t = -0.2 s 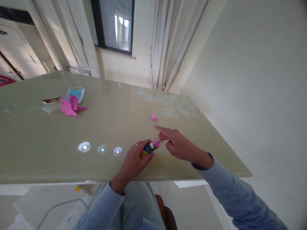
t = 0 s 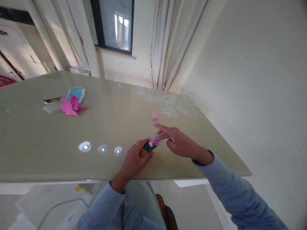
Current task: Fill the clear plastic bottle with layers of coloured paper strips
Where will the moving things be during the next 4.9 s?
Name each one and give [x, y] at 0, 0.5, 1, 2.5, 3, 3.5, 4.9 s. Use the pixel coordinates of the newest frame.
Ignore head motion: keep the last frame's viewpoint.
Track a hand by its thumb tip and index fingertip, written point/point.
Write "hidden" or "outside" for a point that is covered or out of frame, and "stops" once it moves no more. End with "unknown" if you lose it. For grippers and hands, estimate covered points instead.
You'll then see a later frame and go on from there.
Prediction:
clear plastic bottle with coloured layers: [149, 147] [149, 147] [149, 148] hidden [161, 138] hidden [158, 139]
bunch of pink paper strips: hidden hidden hidden [193, 149] [191, 147] [192, 135] [147, 129]
left hand: [152, 152]/[150, 140] [152, 152]/[151, 141] [152, 154]/[152, 141] [192, 150]/[191, 148] [189, 145]/[188, 145] [188, 133]/[188, 135] [151, 127]/[146, 132]
right hand: [169, 141]/[153, 124] [168, 143]/[151, 131] [172, 133]/[159, 125] unknown

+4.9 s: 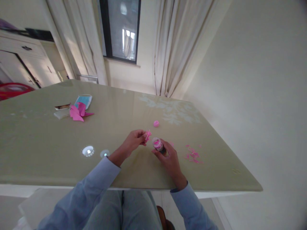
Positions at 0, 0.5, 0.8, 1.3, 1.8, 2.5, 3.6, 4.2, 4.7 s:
bunch of pink paper strips: [148, 135] [152, 134] [152, 136] [157, 139] [158, 144] [162, 144] [164, 140] [163, 145] [164, 144]
left hand: [152, 134]/[148, 139] [151, 133]/[151, 136] [148, 136]/[150, 137] [152, 138]/[155, 139] [156, 144]/[155, 146] [159, 140]/[154, 147] [162, 136]/[166, 135] [163, 151]/[164, 146] [164, 146]/[164, 145]
right hand: [153, 149]/[156, 140] [150, 150]/[154, 141] [150, 150]/[154, 140] [153, 149]/[156, 140] [153, 151]/[156, 141] [156, 150]/[159, 149] [157, 149]/[159, 148] [159, 150]/[158, 144] [158, 150]/[158, 144]

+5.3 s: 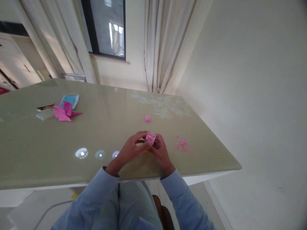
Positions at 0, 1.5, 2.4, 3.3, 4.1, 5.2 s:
clear plastic bottle with coloured layers: [149, 142] [132, 143] [132, 144] stops
left hand: [152, 142]/[152, 134] [134, 139]/[132, 134] [134, 138]/[133, 135] [135, 141]/[133, 137] stops
right hand: [147, 145]/[150, 137] [173, 144]/[164, 143] [172, 140]/[172, 142] [193, 134]/[186, 132] [190, 140]/[184, 139] [184, 141]/[187, 144]

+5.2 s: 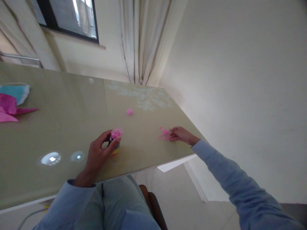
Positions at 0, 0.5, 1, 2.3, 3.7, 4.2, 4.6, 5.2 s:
clear plastic bottle with coloured layers: [115, 142] [116, 142] [116, 142] [117, 144] [124, 141] stops
bunch of pink paper strips: [166, 134] [166, 134] [166, 132] [166, 129] [133, 127] [131, 133] [129, 136] [127, 136]
left hand: [119, 138]/[117, 133] [119, 137]/[118, 133] [119, 137]/[118, 134] [121, 138]/[119, 135] [131, 140]/[126, 132] [132, 141]/[127, 133] stops
right hand: [168, 131]/[170, 133] [169, 135]/[168, 132] [167, 135]/[167, 135] [168, 129]/[167, 129] [132, 128]/[131, 128] [131, 133]/[129, 133] [130, 136]/[126, 136] [142, 138]/[122, 142]

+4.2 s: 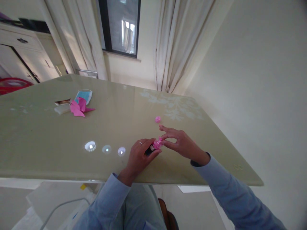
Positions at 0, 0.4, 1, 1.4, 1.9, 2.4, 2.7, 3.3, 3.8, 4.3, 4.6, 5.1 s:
clear plastic bottle with coloured layers: [153, 148] [152, 149] [152, 147] [153, 146] [159, 151] [175, 149] [186, 158] [218, 156] [220, 157] [220, 158] [219, 157] [217, 158]
left hand: [160, 150]/[156, 141] [160, 151]/[156, 141] [159, 150]/[158, 140] [158, 148]/[158, 139] [159, 153]/[163, 145] [165, 135]/[168, 136] [174, 143]/[176, 138] [180, 142]/[183, 143] [186, 148]/[187, 149] [185, 147]/[187, 139] [187, 146]/[186, 144] [187, 144]/[187, 146]
right hand: [161, 142]/[159, 142] [159, 145]/[156, 144] [170, 150]/[152, 149] [168, 149]/[153, 146] [162, 158]/[159, 138] [179, 150]/[178, 139] [191, 162]/[188, 147] [225, 154]/[224, 146] [227, 155]/[226, 147] [228, 155]/[226, 147] [228, 155]/[226, 147] [223, 156]/[221, 147]

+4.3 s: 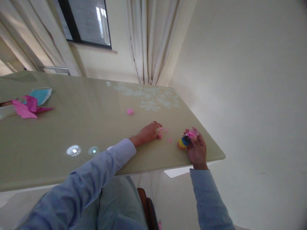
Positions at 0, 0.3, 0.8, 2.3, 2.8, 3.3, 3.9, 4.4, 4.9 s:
clear plastic bottle with coloured layers: [187, 141] [186, 140] [184, 141] [132, 134] [131, 136] [132, 138] [132, 140] stops
small bunch of pink paper strips: [161, 133] [161, 133] [165, 131] [119, 127] [121, 130] [125, 133] [126, 131] [128, 131] [124, 132]
left hand: [159, 135]/[162, 127] [161, 134]/[161, 132] [161, 133]/[162, 134] [125, 127]/[124, 130] [125, 130]/[129, 134] [130, 131]/[130, 135] [130, 127]/[137, 131] [126, 122]/[131, 119] [130, 124]/[133, 124]
right hand: [192, 136]/[193, 129] [192, 136]/[193, 129] [188, 138]/[188, 130] [126, 137]/[129, 126] [126, 139]/[128, 129] [127, 140]/[132, 129] [130, 137]/[133, 126] stops

